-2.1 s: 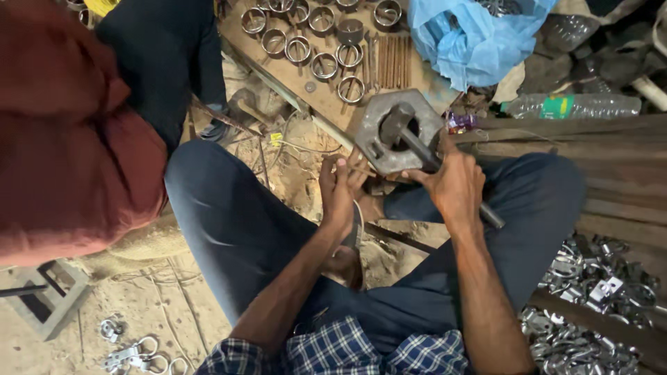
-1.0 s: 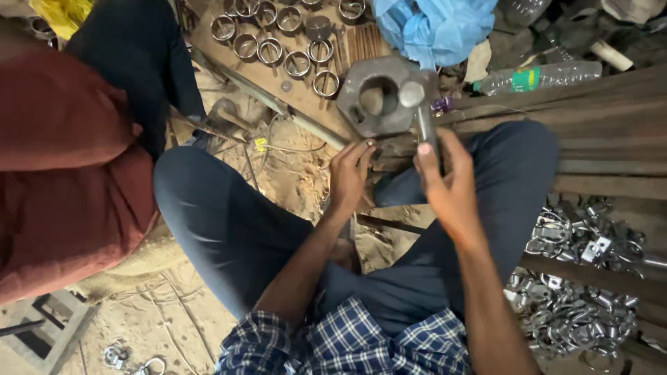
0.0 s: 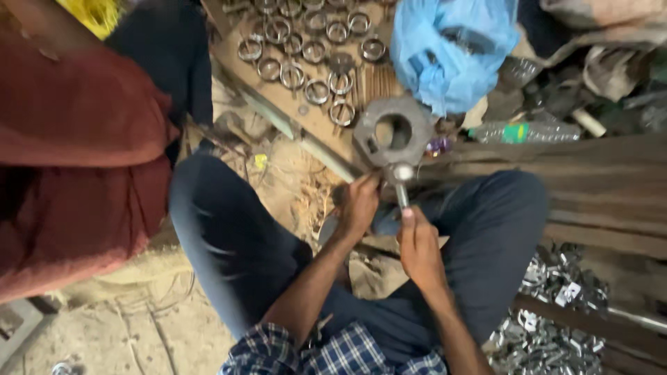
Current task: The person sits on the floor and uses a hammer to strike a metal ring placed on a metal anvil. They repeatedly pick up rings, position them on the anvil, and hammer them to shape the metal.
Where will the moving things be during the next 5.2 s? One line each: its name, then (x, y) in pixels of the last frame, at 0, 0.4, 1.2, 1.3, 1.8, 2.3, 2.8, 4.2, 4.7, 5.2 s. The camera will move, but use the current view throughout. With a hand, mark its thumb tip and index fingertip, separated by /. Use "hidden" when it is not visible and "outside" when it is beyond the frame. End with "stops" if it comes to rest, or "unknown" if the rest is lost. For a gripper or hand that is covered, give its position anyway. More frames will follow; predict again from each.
steel hammer: (403, 201) (417, 193) (454, 209) (453, 210) (449, 208) (449, 210) (446, 208) (442, 203) (450, 223) (448, 224)
small metal pin: (379, 177) (385, 177) (347, 176) (357, 179) (361, 180) (368, 180) (376, 178) (383, 179) (369, 178) (366, 179)
left hand: (376, 185)/(384, 173) (374, 184)/(379, 176) (351, 174)/(356, 172) (360, 175)/(363, 173) (368, 181)/(370, 176) (374, 182)/(373, 176) (377, 184)/(381, 176) (374, 184)/(380, 175) (375, 183)/(373, 177) (372, 184)/(372, 181)
right hand: (410, 203)/(400, 216) (423, 203)/(413, 208) (467, 197)/(444, 206) (464, 197)/(442, 207) (459, 198)/(438, 207) (459, 200)/(438, 206) (456, 197)/(434, 206) (442, 215)/(426, 219) (464, 215)/(440, 220) (460, 216)/(437, 223)

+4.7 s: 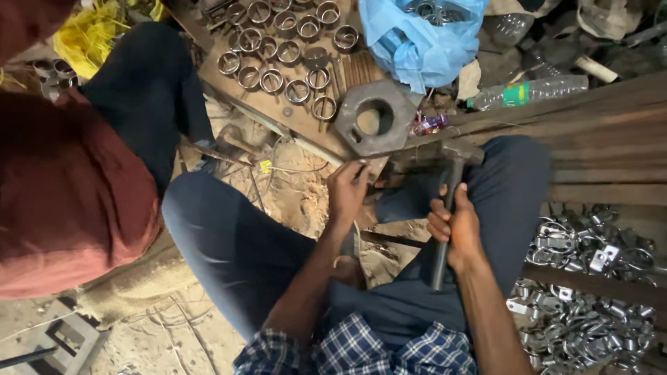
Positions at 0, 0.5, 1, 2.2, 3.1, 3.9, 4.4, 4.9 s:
small metal pin: (362, 165) (360, 167) (383, 172) (387, 173) (365, 173) (366, 173) (375, 167) (382, 168)
left hand: (368, 170)/(366, 164) (367, 171)/(367, 167) (378, 177)/(380, 167) (384, 179)/(383, 170) (371, 174)/(375, 174) (373, 174)/(372, 168) (376, 173)/(376, 166) (382, 175)/(382, 166)
right hand: (465, 185)/(441, 195) (461, 187)/(438, 199) (466, 184)/(444, 198) (465, 183)/(443, 197) (459, 193)/(445, 209) (457, 191)/(434, 202) stops

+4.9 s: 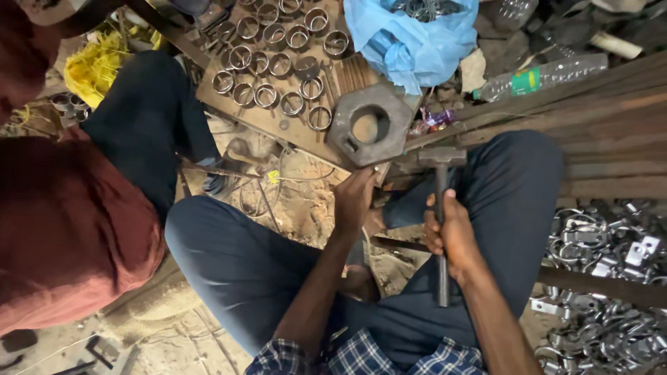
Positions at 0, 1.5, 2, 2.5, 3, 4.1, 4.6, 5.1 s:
steel hammer: (441, 205) (458, 211) (449, 208) (447, 205) (412, 196) (398, 185) (404, 194) (451, 201)
small metal pin: (374, 171) (363, 174) (361, 175) (363, 174) (369, 170) (373, 166) (372, 173) (351, 174)
left hand: (375, 178)/(374, 169) (369, 178)/(367, 174) (368, 177)/(364, 170) (369, 178)/(368, 171) (371, 180)/(370, 173) (369, 178)/(374, 165) (370, 178)/(372, 167) (360, 171)/(357, 168)
right hand: (450, 191)/(429, 205) (465, 196)/(445, 206) (454, 193)/(436, 206) (452, 193)/(434, 206) (412, 209)/(409, 213) (393, 203)/(403, 205) (407, 206)/(408, 209) (453, 192)/(438, 205)

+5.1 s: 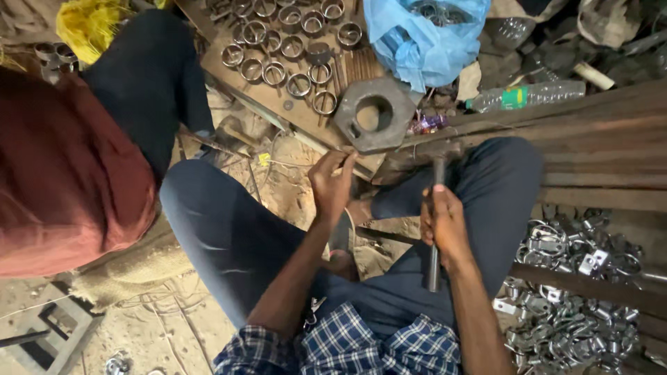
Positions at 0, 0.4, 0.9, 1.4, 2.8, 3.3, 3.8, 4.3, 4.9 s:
steel hammer: (438, 194) (434, 193) (431, 192) (407, 180) (434, 197) (435, 191) (437, 191) stops
small metal pin: (345, 157) (352, 160) (359, 161) (367, 157) (373, 161) (374, 159) (377, 163) (381, 157) (356, 157)
left hand: (354, 156)/(351, 152) (362, 162)/(361, 158) (363, 165)/(365, 157) (365, 166)/(368, 156) (375, 166)/(371, 156) (374, 166)/(372, 153) (377, 175)/(381, 154) (385, 163)/(379, 151) (363, 155)/(360, 154)
right hand: (441, 185)/(424, 197) (434, 185)/(418, 198) (431, 186)/(416, 198) (403, 196)/(405, 201) (440, 180)/(422, 190) (439, 178)/(420, 190) (442, 178)/(423, 189) stops

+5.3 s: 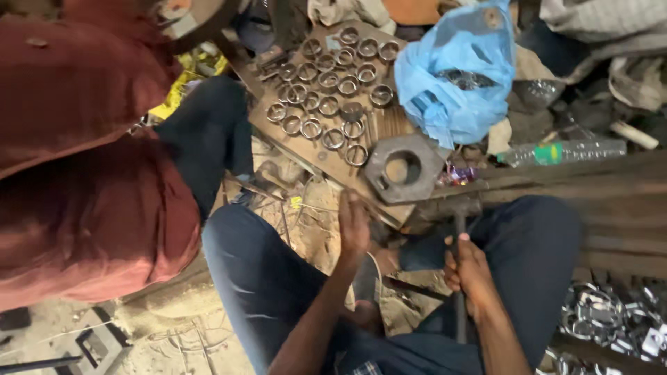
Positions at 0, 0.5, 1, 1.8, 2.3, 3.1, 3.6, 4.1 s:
steel hammer: (461, 248) (458, 244) (454, 245) (453, 244) (442, 235) (412, 228) (414, 226) (456, 243)
small metal pin: (349, 194) (380, 213) (378, 208) (380, 208) (391, 205) stops
left hand: (355, 195)/(366, 199) (382, 219)/(385, 208) (386, 211)/(386, 204) (385, 210)/(387, 202) (391, 210)/(393, 201) (385, 209)/(395, 201) (387, 211)/(393, 207) (389, 209)/(389, 198)
right hand: (463, 233)/(445, 242) (463, 230)/(445, 239) (460, 229)/(443, 240) (459, 230)/(441, 240) (439, 234)/(433, 241) (410, 238)/(420, 242) (412, 236)/(421, 241) (458, 227)/(444, 238)

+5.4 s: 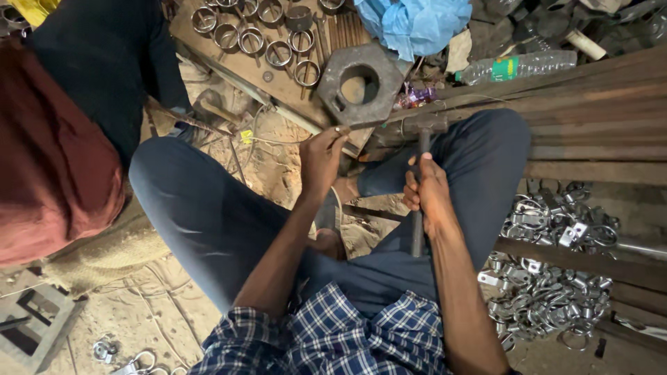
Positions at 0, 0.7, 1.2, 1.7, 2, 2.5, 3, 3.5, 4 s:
steel hammer: (422, 167) (419, 167) (408, 162) (371, 153) (371, 154) (372, 150) (371, 151) (364, 151) (418, 174)
small metal pin: (338, 130) (344, 135) (353, 133) (347, 135) (348, 136) (351, 131) (352, 129) (342, 141) (346, 132)
right hand: (428, 154)/(411, 164) (424, 153)/(407, 164) (406, 157)/(396, 171) (369, 167)/(381, 168) (367, 166)/(380, 169) (368, 167)/(378, 168) (368, 165)/(380, 166) (364, 164)/(376, 169) (433, 155)/(403, 168)

